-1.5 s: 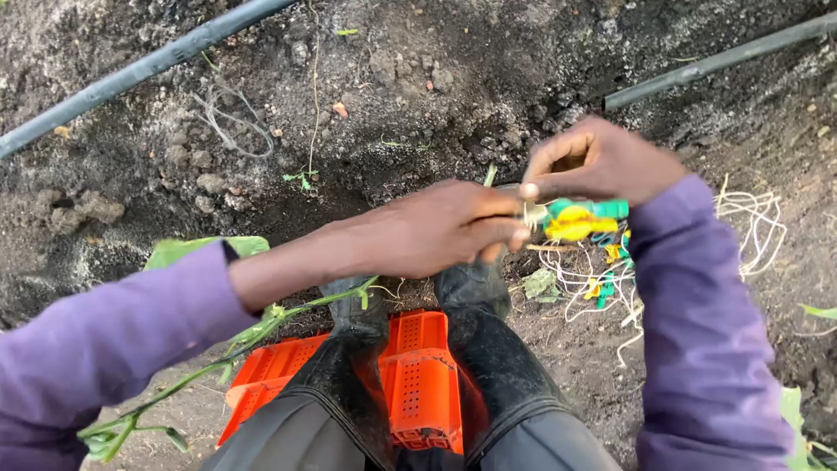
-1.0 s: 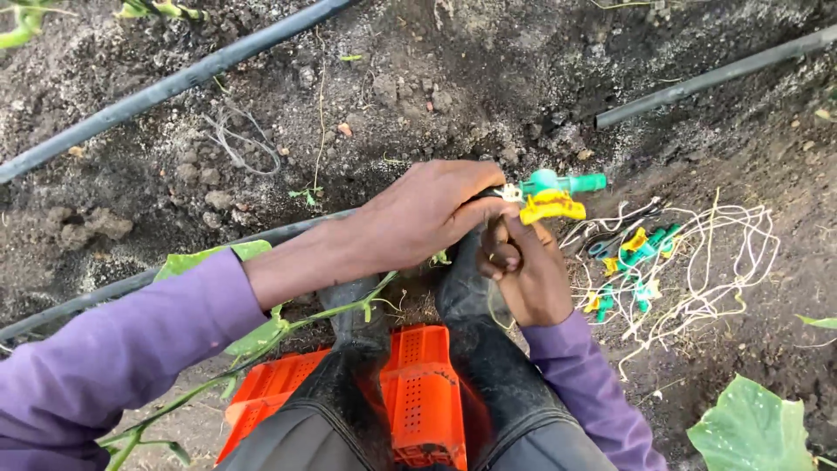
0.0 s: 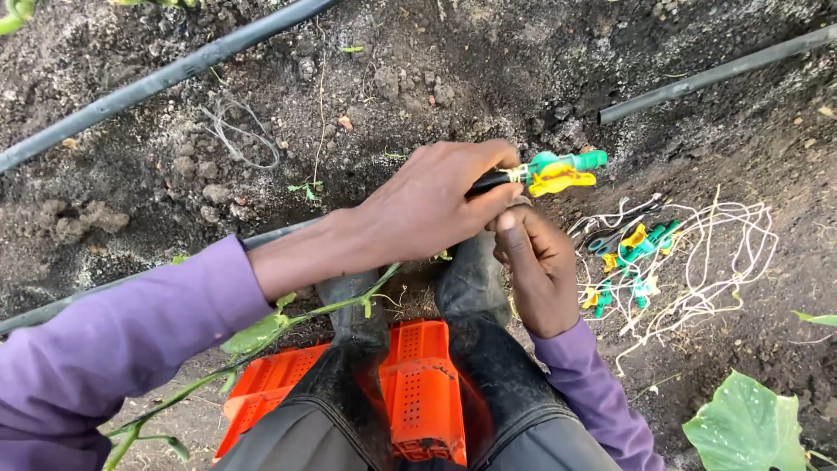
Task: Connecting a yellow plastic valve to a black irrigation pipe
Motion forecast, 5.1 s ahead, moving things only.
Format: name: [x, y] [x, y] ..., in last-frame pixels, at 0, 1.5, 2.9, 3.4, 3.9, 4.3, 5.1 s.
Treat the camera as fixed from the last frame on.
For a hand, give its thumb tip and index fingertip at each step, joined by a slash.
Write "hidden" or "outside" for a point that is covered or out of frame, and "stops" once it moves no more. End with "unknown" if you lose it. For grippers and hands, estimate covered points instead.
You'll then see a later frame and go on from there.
green valve with yellow handle: [560, 171] [543, 136] [559, 168] [559, 175] [555, 177] [558, 186] [562, 215]
black irrigation pipe: [272, 235] hidden [494, 175] [481, 168] [463, 183] [473, 198] [475, 231]
pale tying string: [519, 175] [504, 190] [518, 187] [515, 196] [514, 201] [520, 208] [521, 226]
left hand: [515, 186]/[509, 186] [528, 155]/[514, 151] [503, 183]/[536, 160] [503, 191]/[524, 179] [503, 195]/[511, 186] [497, 209]/[510, 198] [485, 234]/[484, 242]
right hand: [507, 215]/[494, 243] [505, 204]/[512, 257] [528, 226]/[537, 277] [534, 228]/[546, 282] [531, 230]/[541, 258] [532, 232]/[533, 249] [531, 249]/[538, 259]

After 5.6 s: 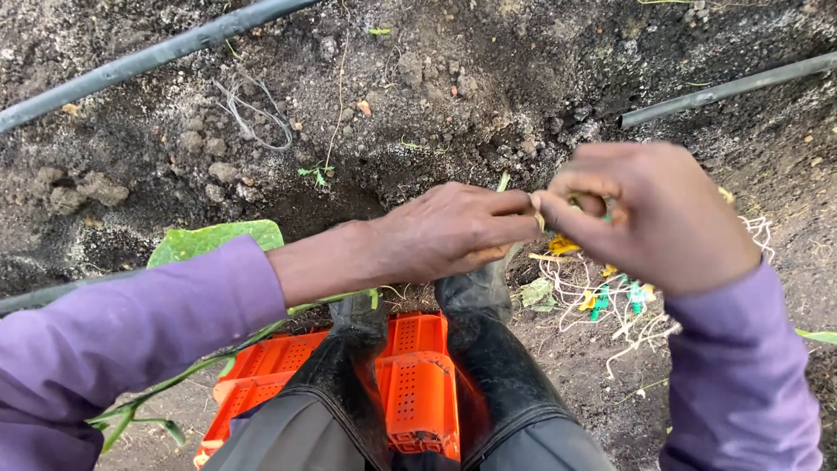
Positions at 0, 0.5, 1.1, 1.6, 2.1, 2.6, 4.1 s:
green valve with yellow handle: [565, 242] [577, 209] [587, 214] [576, 142] [565, 153] [568, 151] [575, 205]
black irrigation pipe: [59, 294] [297, 236] [381, 240] [509, 149] [497, 155] [496, 160] [294, 221]
pale tying string: [539, 218] [532, 215] [536, 209] [533, 162] [524, 164] [526, 173] [535, 189]
left hand: [506, 249]/[542, 234] [513, 221]/[511, 227] [545, 235]/[548, 211] [546, 164]/[535, 177] [535, 169]/[556, 157] [540, 174]/[562, 147] [523, 211]/[510, 205]
right hand: [540, 201]/[563, 231] [531, 207]/[513, 206] [552, 223]/[551, 255] [531, 196]/[520, 234] [529, 199]/[531, 259] [543, 211]/[545, 273] [526, 157]/[539, 181]

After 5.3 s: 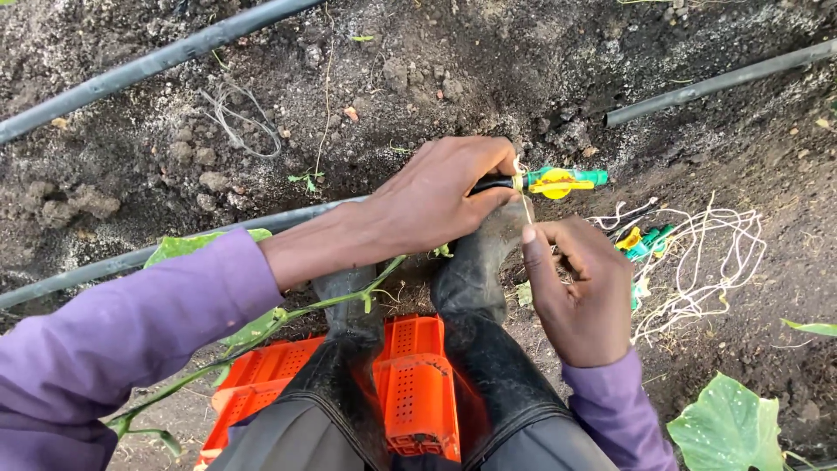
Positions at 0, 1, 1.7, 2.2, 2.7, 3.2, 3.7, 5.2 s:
green valve with yellow handle: [560, 182] [570, 213] [580, 218] [573, 208] [567, 167] [563, 154] [541, 198] [560, 191]
black irrigation pipe: [288, 218] [302, 235] [301, 243] [299, 238] [296, 232] [287, 219] [293, 221] [285, 217]
pale tying string: [521, 188] [531, 198] [527, 209] [512, 197] [517, 166] [524, 170] [523, 181] [522, 188]
left hand: [508, 188]/[506, 186] [533, 222]/[504, 211] [525, 224]/[521, 224] [525, 211]/[520, 210] [523, 182]/[516, 171] [514, 170]/[510, 159] [533, 195]/[497, 192] [511, 191]/[498, 185]
right hand: [528, 231]/[522, 260] [502, 152]/[570, 165] [486, 147]/[543, 161] [513, 202]/[512, 198] [541, 184]/[518, 240] [528, 216]/[524, 226] [537, 168]/[553, 192] [518, 231]/[516, 240]

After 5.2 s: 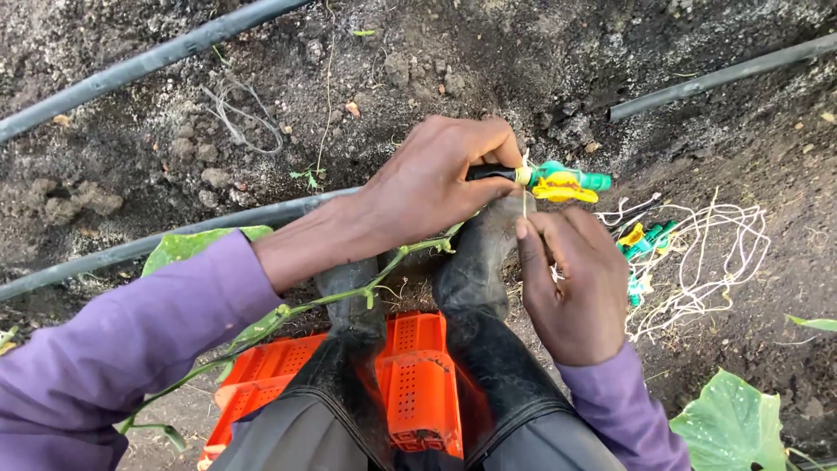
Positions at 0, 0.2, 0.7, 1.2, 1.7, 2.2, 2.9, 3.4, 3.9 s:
green valve with yellow handle: [564, 183] [563, 187] [545, 216] [566, 231] [571, 202] [567, 189] [554, 207] [580, 211] [601, 185]
black irrigation pipe: [288, 211] [287, 213] [297, 221] [312, 222] [304, 220] [285, 213] [292, 224] [285, 239] [518, 193]
pale tying string: [524, 181] [524, 186] [530, 201] [533, 214] [523, 191] [527, 187] [530, 196] [538, 195] [533, 184]
left hand: [514, 184]/[501, 178] [513, 193]/[504, 180] [521, 212]/[509, 207] [520, 213]/[516, 217] [515, 199]/[523, 204] [525, 189]/[507, 182] [518, 209]/[504, 200] [530, 217]/[513, 215] [561, 211]/[544, 188]
right hand: [521, 224]/[519, 234] [524, 228]/[527, 228] [554, 212]/[551, 226] [533, 180]/[528, 198] [522, 222]/[507, 216] [530, 241]/[523, 250] [566, 184]/[592, 234] [521, 140]/[542, 169] [525, 147]/[527, 167]

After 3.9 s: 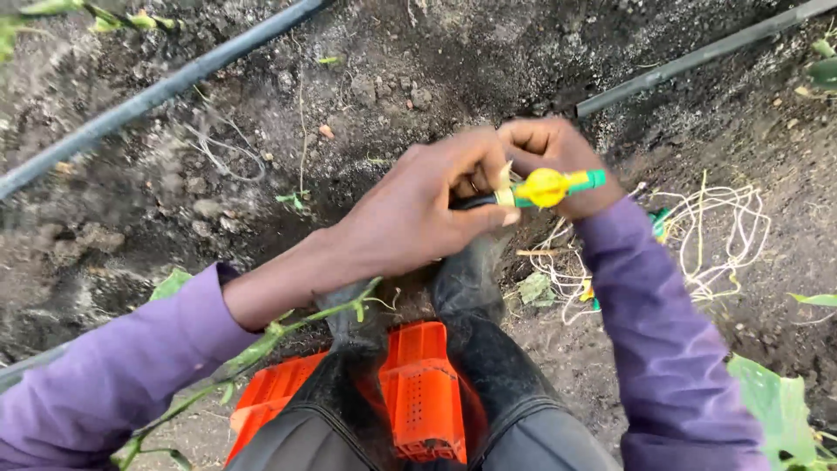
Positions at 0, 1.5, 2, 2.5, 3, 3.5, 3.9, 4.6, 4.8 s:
green valve with yellow handle: [549, 187] [512, 99] [524, 73] [504, 76] [482, 54] [493, 65] [496, 71] [502, 111] [502, 113]
black irrigation pipe: [473, 201] [349, 184] outside outside outside outside outside [331, 203] [322, 216]
pale tying string: [505, 190] [495, 178] [542, 166] [512, 169] [468, 123] [483, 145] [487, 160] [477, 154] [479, 160]
left hand: [517, 215]/[496, 195] [523, 135]/[504, 133] [515, 95]/[495, 101] [489, 96]/[485, 106] [469, 69]/[470, 74] [481, 80]/[466, 82] [519, 103]/[483, 96] [471, 151]/[487, 131] [474, 150]/[483, 110]
right hand: [492, 155]/[497, 174] [507, 230]/[493, 266] [581, 169]/[552, 225] [563, 179]/[534, 214] [474, 150]/[459, 176] [488, 169]/[471, 210] [481, 190]/[499, 234] [473, 212]/[493, 251] [475, 216]/[495, 258]

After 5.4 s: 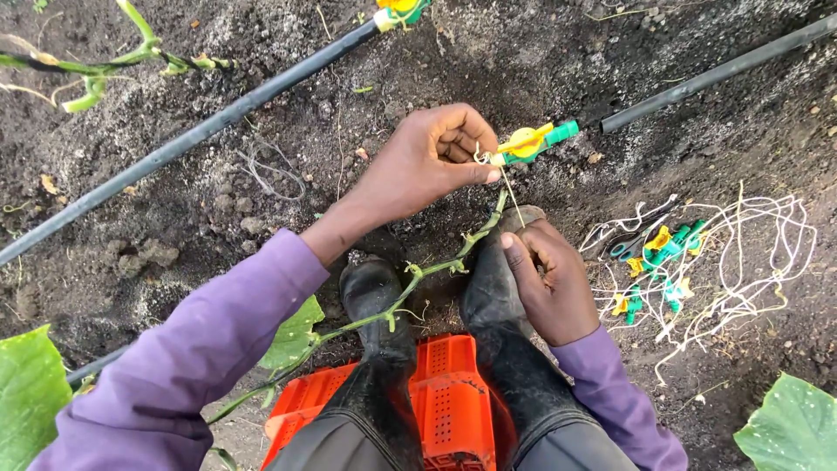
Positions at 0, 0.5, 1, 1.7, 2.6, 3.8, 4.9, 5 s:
green valve with yellow handle: [531, 141] [537, 153] [552, 199] [566, 233] [552, 182] [561, 176] [552, 172] [553, 172]
black irrigation pipe: [98, 364] [115, 356] [329, 258] [334, 277] [312, 257] hidden hidden hidden
pale tying string: [504, 175] [505, 184] [508, 209] [525, 222] [516, 198] hidden [520, 191] [518, 185]
left hand: [496, 177]/[496, 146] [500, 185]/[497, 160] [503, 217]/[501, 226] [507, 238]/[522, 244] [505, 204]/[499, 198] [569, 203]/[539, 183] [549, 205]/[536, 183] [532, 204]/[541, 169]
right hand: [505, 237]/[524, 276] [493, 262]/[519, 291] [514, 259]/[541, 286] [509, 194]/[564, 161] [522, 210]/[511, 211] [519, 208]/[519, 243] [531, 201]/[515, 222] [528, 199]/[519, 231]

